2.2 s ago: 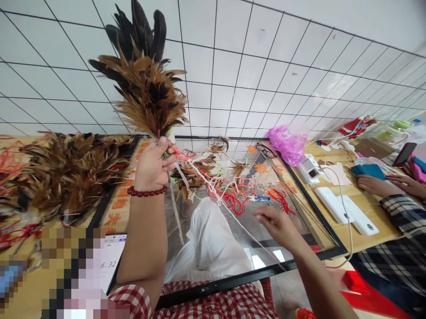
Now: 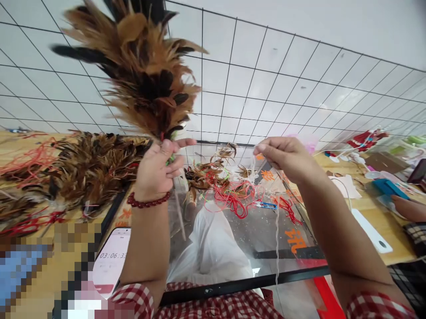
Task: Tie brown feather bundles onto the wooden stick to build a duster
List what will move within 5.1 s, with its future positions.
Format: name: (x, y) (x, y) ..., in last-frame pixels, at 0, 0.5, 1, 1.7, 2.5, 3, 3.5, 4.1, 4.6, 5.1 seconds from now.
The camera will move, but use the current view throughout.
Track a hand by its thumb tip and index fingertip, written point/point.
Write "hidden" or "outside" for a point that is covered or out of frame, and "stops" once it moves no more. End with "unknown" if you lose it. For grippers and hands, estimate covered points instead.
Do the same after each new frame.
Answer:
brown and black feather duster on wooden stick: (152, 84) (227, 107) (162, 89) (178, 93) (219, 110) (218, 115) (205, 107) (208, 103) (202, 113) (188, 108)
long white string: (256, 164) (254, 175) (253, 196) (231, 218) (240, 189) (246, 183) (256, 166) (250, 180) (253, 187) (235, 197)
red string: (213, 204) (214, 210) (243, 191) (225, 212) (229, 199) (228, 192) (226, 160) (228, 176) (223, 184) (221, 181)
left hand: (176, 138)/(177, 153) (220, 156)/(214, 163) (184, 136)/(179, 150) (196, 138)/(191, 154) (225, 152)/(219, 158) (228, 153)/(219, 160) (214, 146)/(204, 156) (220, 148)/(215, 157) (211, 147)/(210, 159) (202, 144)/(202, 158)
right hand: (259, 145)/(257, 153) (261, 162)/(254, 172) unknown

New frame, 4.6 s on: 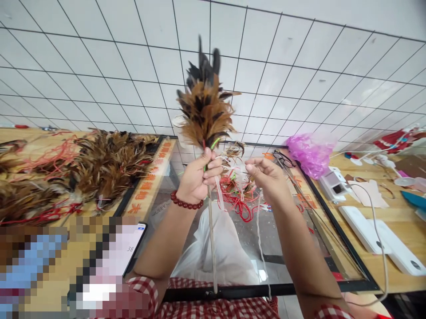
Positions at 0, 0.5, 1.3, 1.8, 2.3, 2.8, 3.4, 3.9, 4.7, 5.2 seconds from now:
brown and black feather duster on wooden stick: (205, 111) (190, 105) (237, 116) (210, 107) (213, 111) (189, 103) (224, 115) (183, 115) (211, 116) (204, 111)
long white string: (258, 191) (238, 201) (234, 189) (223, 201) (223, 202) (250, 169) (244, 190) (244, 189) (233, 198) (236, 207)
red string: (226, 186) (223, 183) (231, 165) (240, 160) (239, 151) (224, 158) (226, 166) (216, 163) (225, 176) (224, 187)
left hand: (214, 147)/(213, 159) (205, 143)/(204, 158) (234, 161)/(227, 165) (221, 152)/(210, 161) (223, 152)/(215, 163) (206, 145)/(197, 157) (228, 159)/(219, 164) (202, 141)/(203, 153) (222, 152)/(218, 162) (216, 149)/(213, 160)
right hand: (248, 165)/(245, 164) (247, 242)/(238, 225) (232, 167)/(236, 169) (269, 156)/(269, 161) (226, 162)/(226, 162) (247, 162)/(247, 162) (235, 165)/(238, 163) (236, 175)/(236, 177) (235, 166)/(233, 170) (240, 197)/(235, 199)

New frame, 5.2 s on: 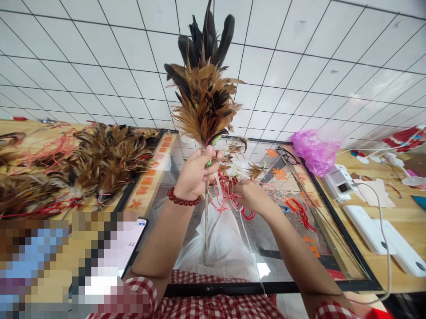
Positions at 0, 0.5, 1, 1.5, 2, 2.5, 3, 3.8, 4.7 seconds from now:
brown and black feather duster on wooden stick: (206, 103) (218, 108) (232, 117) (241, 120) (217, 110) (148, 80) (187, 87) (146, 85) (177, 88)
long white string: (238, 206) (245, 190) (239, 188) (235, 195) (234, 196) (265, 171) (234, 196) (240, 174) (226, 193)
red string: (226, 184) (252, 159) (238, 169) (235, 164) (228, 166) (197, 157) (211, 164) (196, 154) (204, 160)
left hand: (219, 145)/(215, 156) (226, 151)/(220, 159) (234, 156)/(226, 164) (237, 159)/(230, 158) (231, 153)/(223, 154) (183, 137)/(173, 138) (209, 145)/(196, 144) (181, 136)/(173, 138) (202, 141)/(192, 144)
right hand: (242, 195)/(236, 196) (246, 167)/(247, 170) (240, 171)/(243, 165) (236, 169)/(240, 163) (236, 169)/(236, 170) (286, 178)/(287, 188) (227, 179)/(229, 179) (293, 169)/(293, 173) (216, 161)/(217, 162)

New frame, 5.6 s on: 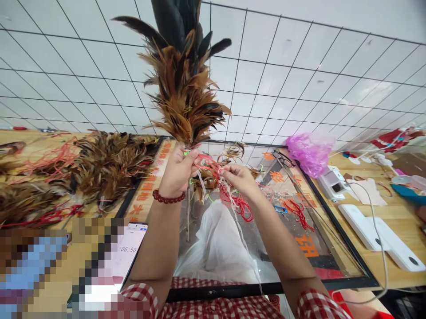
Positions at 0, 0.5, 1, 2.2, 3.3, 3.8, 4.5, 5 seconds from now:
brown and black feather duster on wooden stick: (185, 96) hidden hidden (203, 104) hidden (222, 101) (226, 104) (214, 100)
long white string: (231, 197) (243, 192) (243, 181) (241, 178) (256, 171) (245, 183) (238, 180) (238, 182)
red string: (209, 164) (225, 159) (230, 154) (219, 150) hidden (235, 157) (234, 157) (230, 155)
right hand: (220, 171)/(222, 175) (238, 160)/(237, 165) (235, 153)/(235, 161) (259, 152)/(258, 155) (260, 152)/(260, 152) (248, 153)/(247, 156) (240, 157)/(241, 160) (236, 159)/(236, 162)

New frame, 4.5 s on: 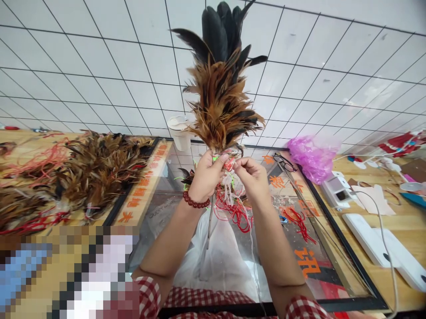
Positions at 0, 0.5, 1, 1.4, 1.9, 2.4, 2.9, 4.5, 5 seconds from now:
brown and black feather duster on wooden stick: (220, 106) (207, 102) (197, 95) (148, 87) (153, 80) (153, 80) (174, 88) (215, 79) (203, 78)
long white string: (233, 191) (233, 194) (239, 198) (237, 197) (240, 201) (281, 185) (297, 170) hidden outside
red string: (229, 165) (225, 163) (232, 156) (234, 161) (202, 166) (196, 162) (207, 187) hidden hidden
left hand: (232, 153)/(223, 154) (226, 149)/(219, 150) (219, 147)/(211, 149) (187, 135)/(180, 141) (191, 136)/(182, 143) (191, 155)/(186, 155) (207, 165)/(198, 166) (231, 126)/(218, 138) (214, 123)/(204, 132)
right hand: (236, 165)/(237, 167) (231, 168)/(231, 171) (262, 154)/(263, 160) (310, 152)/(310, 160) (233, 185)/(231, 180) (302, 131)/(301, 141) outside/(396, 69) unknown

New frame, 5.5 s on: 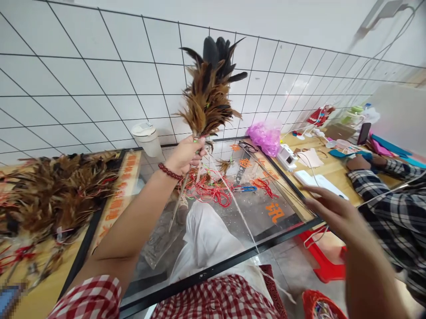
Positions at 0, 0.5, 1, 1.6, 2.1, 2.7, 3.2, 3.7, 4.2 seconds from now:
brown and black feather duster on wooden stick: (206, 103) (211, 100) (204, 109) (196, 117) (210, 124) (224, 131) (198, 124) (185, 130) (181, 126)
long white string: (240, 213) (300, 175) (260, 188) (227, 198) (228, 201) (229, 205) (225, 198) (211, 202) (207, 193)
red string: hidden hidden hidden (205, 172) (207, 177) (209, 182) (205, 164) stops
right hand: (303, 195)/(299, 188) (308, 149)/(305, 159) (264, 159)/(263, 162) (249, 190)/(246, 189) (236, 183)/(229, 179) (229, 183)/(223, 185) (212, 155)/(211, 156) (217, 154)/(215, 155) (209, 186)/(208, 188)

